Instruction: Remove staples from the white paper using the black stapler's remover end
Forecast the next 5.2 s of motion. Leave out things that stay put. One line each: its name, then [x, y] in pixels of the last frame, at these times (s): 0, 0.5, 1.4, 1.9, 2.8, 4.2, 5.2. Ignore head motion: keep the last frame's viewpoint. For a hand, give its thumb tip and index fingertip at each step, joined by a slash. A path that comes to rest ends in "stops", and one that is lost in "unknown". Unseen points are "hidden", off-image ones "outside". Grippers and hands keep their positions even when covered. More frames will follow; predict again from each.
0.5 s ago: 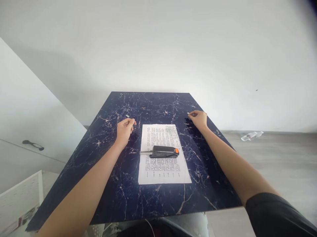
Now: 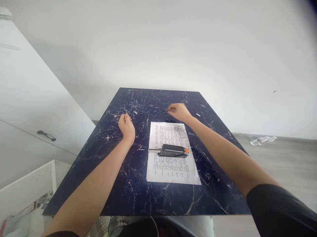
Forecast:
black stapler: [173, 151] [173, 151] [173, 151] [173, 151] [173, 142] stops
silver strip of staples: [135, 113] [136, 114] [151, 116] [156, 127] [161, 139] stops
right hand: [170, 112]/[168, 111] [138, 119]/[137, 119] [151, 118]/[150, 115] [161, 126]/[160, 122] [172, 148]/[171, 142] [173, 148]/[171, 142] [173, 149]/[169, 138]

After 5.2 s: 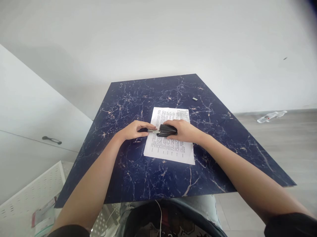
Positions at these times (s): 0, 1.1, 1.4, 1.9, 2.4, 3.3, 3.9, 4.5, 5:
black stapler: [167, 130] [167, 131] [162, 142] [163, 146] [163, 146] [189, 123] [182, 125] stops
stack of printed white paper: [170, 137] [170, 137] [167, 145] [161, 149] [160, 146] [160, 141] [157, 142] stops
left hand: [151, 135]/[157, 128] [158, 126]/[161, 125] [153, 120]/[155, 113] [154, 123]/[154, 120] [154, 122]/[155, 116] [148, 116]/[150, 116] stops
right hand: [168, 137]/[163, 127] [168, 135]/[164, 127] [163, 143]/[160, 139] unknown

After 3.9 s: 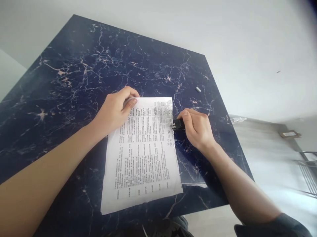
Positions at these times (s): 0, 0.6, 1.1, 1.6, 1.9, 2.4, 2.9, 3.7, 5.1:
black stapler: [180, 124] [178, 124] [177, 124] [174, 125] [171, 125] [192, 116] [132, 146] [182, 137] [182, 137]
stack of printed white paper: [143, 153] [141, 153] [141, 153] [141, 153] [142, 153] [144, 157] [144, 161] [178, 147] [113, 135]
left hand: [135, 101]/[139, 99] [135, 100]/[138, 99] [135, 100]/[138, 99] [135, 101]/[138, 100] [134, 101]/[137, 99] [129, 100]/[134, 100] [105, 85]/[114, 87] [102, 85]/[108, 85] outside
right hand: [184, 112]/[177, 123] [182, 113]/[177, 126] [182, 112]/[177, 125] [179, 115]/[178, 126] [175, 117]/[176, 127] [207, 99]/[199, 116] [132, 127]/[139, 144] [173, 123]/[159, 118] [89, 99]/[91, 75]

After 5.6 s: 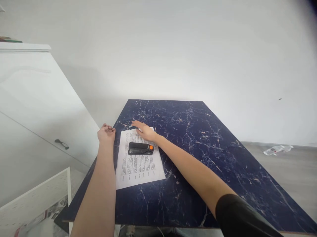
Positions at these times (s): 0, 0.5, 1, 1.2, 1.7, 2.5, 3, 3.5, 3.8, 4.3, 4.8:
black stapler: [141, 149] [147, 149] [178, 148] [180, 149] [180, 149] [185, 140] [184, 139] [182, 148] [177, 156] stops
stack of printed white paper: [140, 159] [149, 160] [189, 157] [194, 155] stops
silver strip of staples: hidden hidden hidden hidden hidden hidden [171, 135] [162, 128] [175, 133] [176, 137] [181, 130]
left hand: [109, 127]/[105, 124] [114, 126]/[111, 124] [146, 130]/[147, 127] [163, 132]/[166, 133] [162, 128]/[167, 133] [162, 127]/[167, 131] [169, 135]/[172, 135] [163, 129]/[163, 126] [172, 135]/[170, 134] [174, 136]/[172, 138] [163, 131]/[162, 129]
right hand: [134, 130]/[129, 126] [152, 158]/[146, 149] [183, 158]/[175, 143] [190, 148]/[183, 140] [193, 153]/[186, 148] [192, 143]/[185, 140] [195, 142]/[186, 140] [185, 153]/[184, 148] [181, 163]/[178, 152] [177, 140]/[172, 137] [186, 132]/[182, 131]

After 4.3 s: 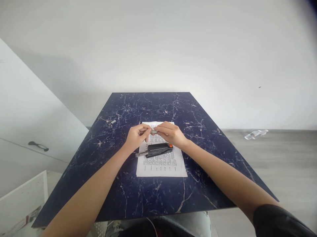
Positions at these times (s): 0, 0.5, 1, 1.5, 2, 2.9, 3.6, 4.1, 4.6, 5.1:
black stapler: [158, 150] [158, 150] [158, 150] [158, 150] [162, 143] [163, 142] [162, 142] [162, 142] [149, 156] [180, 128]
silver strip of staples: [113, 122] [113, 122] [123, 126] [134, 132] [148, 138] [151, 144] hidden hidden hidden hidden
silver strip of staples: [154, 131] [162, 122] [186, 114] stops
left hand: [153, 130]/[153, 131] [144, 125]/[143, 123] [116, 125]/[117, 124] [139, 128]/[142, 127] [148, 139]/[149, 138] [152, 146]/[155, 146] [152, 143]/[158, 138] [153, 142]/[157, 140] [147, 131]/[149, 125] [146, 132]/[148, 124]
right hand: [157, 133]/[152, 131] [168, 124]/[163, 124] [190, 119]/[186, 115] [176, 123]/[173, 121] [164, 149]/[160, 142] [165, 148]/[161, 142] [164, 148]/[162, 142] [162, 149]/[159, 139] [150, 162]/[145, 151] [178, 132]/[180, 129]

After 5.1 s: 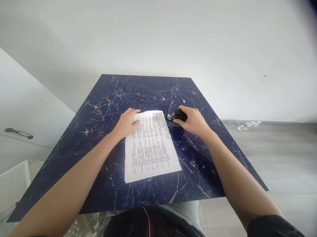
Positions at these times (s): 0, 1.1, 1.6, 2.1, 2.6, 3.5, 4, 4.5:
black stapler: [177, 117] [176, 121] [174, 125] [173, 125] [173, 127] [171, 128] [171, 129] hidden
stack of printed white paper: [150, 145] [150, 141] [145, 139] [140, 140] [137, 138] [137, 137] [138, 138] [142, 137]
right hand: [174, 121]/[177, 119] [177, 111]/[180, 123] [174, 111]/[173, 122] [173, 112]/[174, 124] [173, 113]/[176, 126] [171, 115]/[173, 127] [171, 116]/[173, 127] [167, 120]/[170, 127]

